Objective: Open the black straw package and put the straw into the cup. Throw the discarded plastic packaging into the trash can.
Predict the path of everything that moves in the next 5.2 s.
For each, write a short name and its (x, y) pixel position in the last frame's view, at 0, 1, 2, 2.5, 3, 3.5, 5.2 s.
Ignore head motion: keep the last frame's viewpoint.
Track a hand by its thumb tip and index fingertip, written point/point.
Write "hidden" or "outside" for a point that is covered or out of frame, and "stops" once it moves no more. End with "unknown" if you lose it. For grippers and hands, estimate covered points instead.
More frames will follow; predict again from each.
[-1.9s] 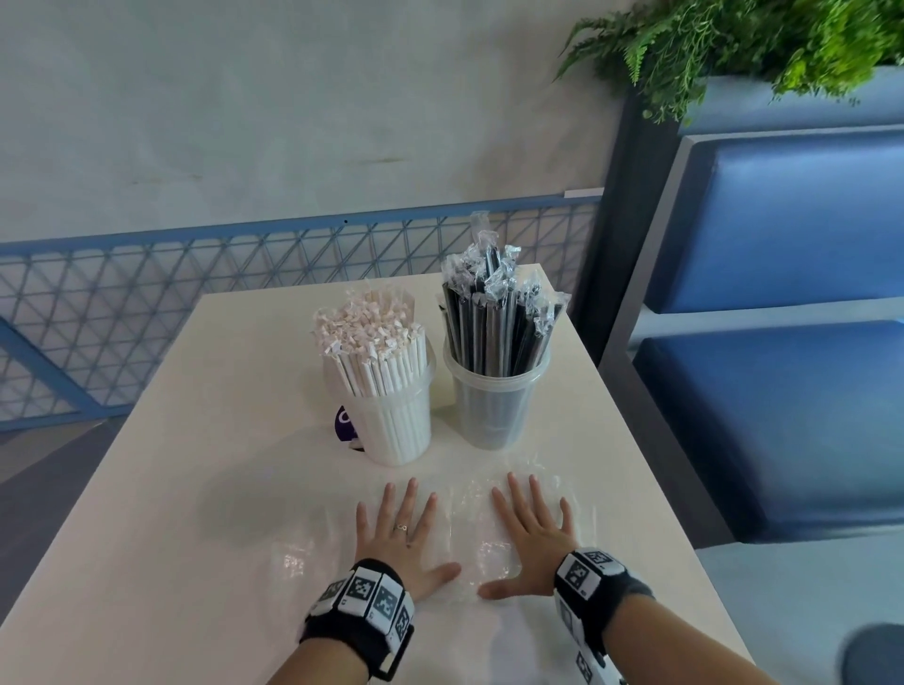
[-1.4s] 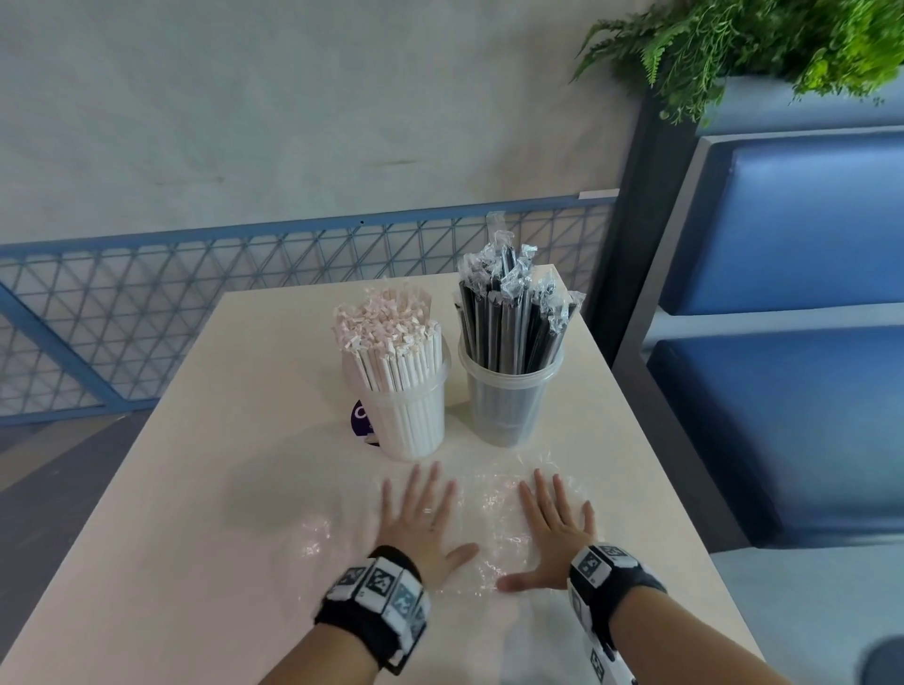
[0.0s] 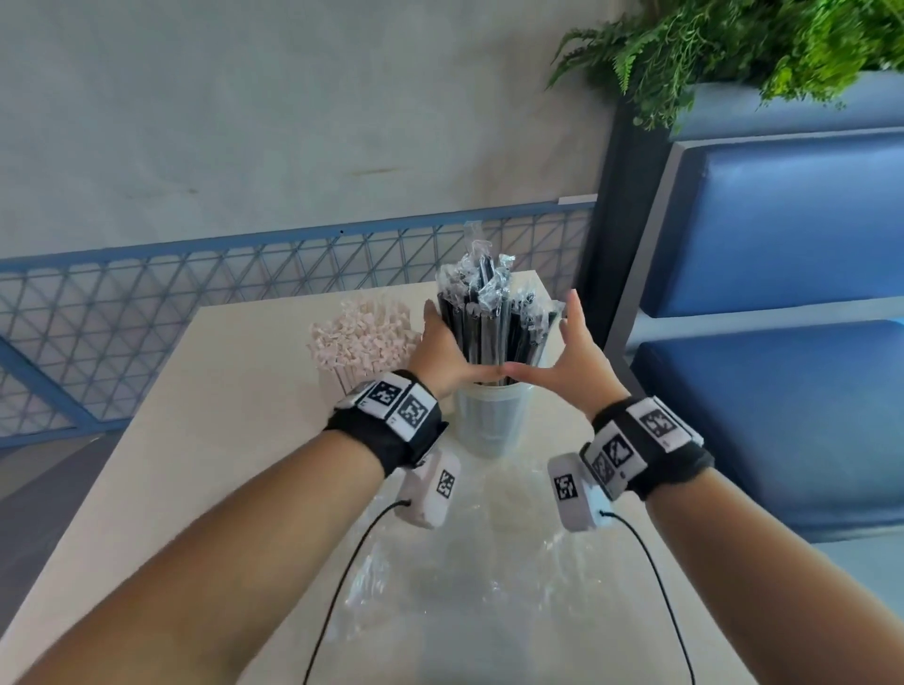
bunch of wrapped black straws: (493, 318) (492, 329) (495, 327) (490, 344) stops
left hand: (513, 370)/(437, 304) (507, 329)/(490, 260) (501, 343)/(462, 289) (512, 356)/(481, 287) (481, 455)/(482, 411) (450, 511)/(453, 510) unknown
right hand: (499, 366)/(569, 288) (485, 294)/(482, 264) (483, 337)/(500, 287) (489, 315)/(484, 287) (501, 441)/(503, 420) (516, 580)/(520, 499) unknown

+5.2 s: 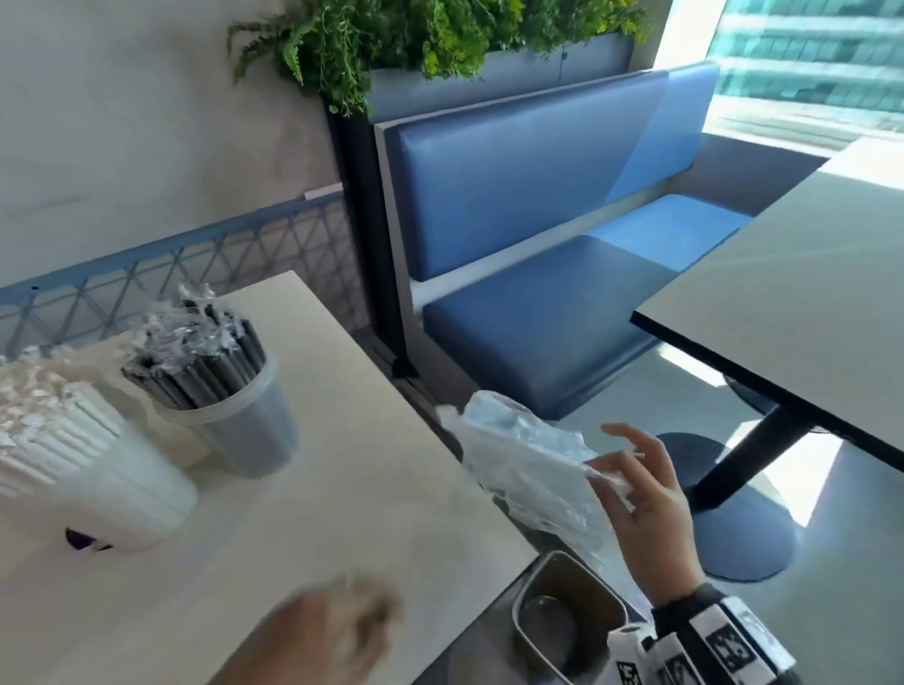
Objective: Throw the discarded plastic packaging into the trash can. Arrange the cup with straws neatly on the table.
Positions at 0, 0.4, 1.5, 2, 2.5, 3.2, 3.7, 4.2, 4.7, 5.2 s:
bunch of wrapped black straws: (195, 353) (195, 353) (195, 353) (195, 353) (195, 353) (195, 353) (195, 353) (210, 353) (158, 304) (127, 286)
translucent cup for black straws: (243, 424) (243, 424) (243, 424) (243, 424) (243, 424) (243, 424) (243, 424) (238, 434) (186, 383) (159, 361)
cup of white straws: (106, 480) (106, 480) (106, 480) (106, 480) (106, 480) (106, 480) (106, 480) (154, 482) (94, 430) (86, 410)

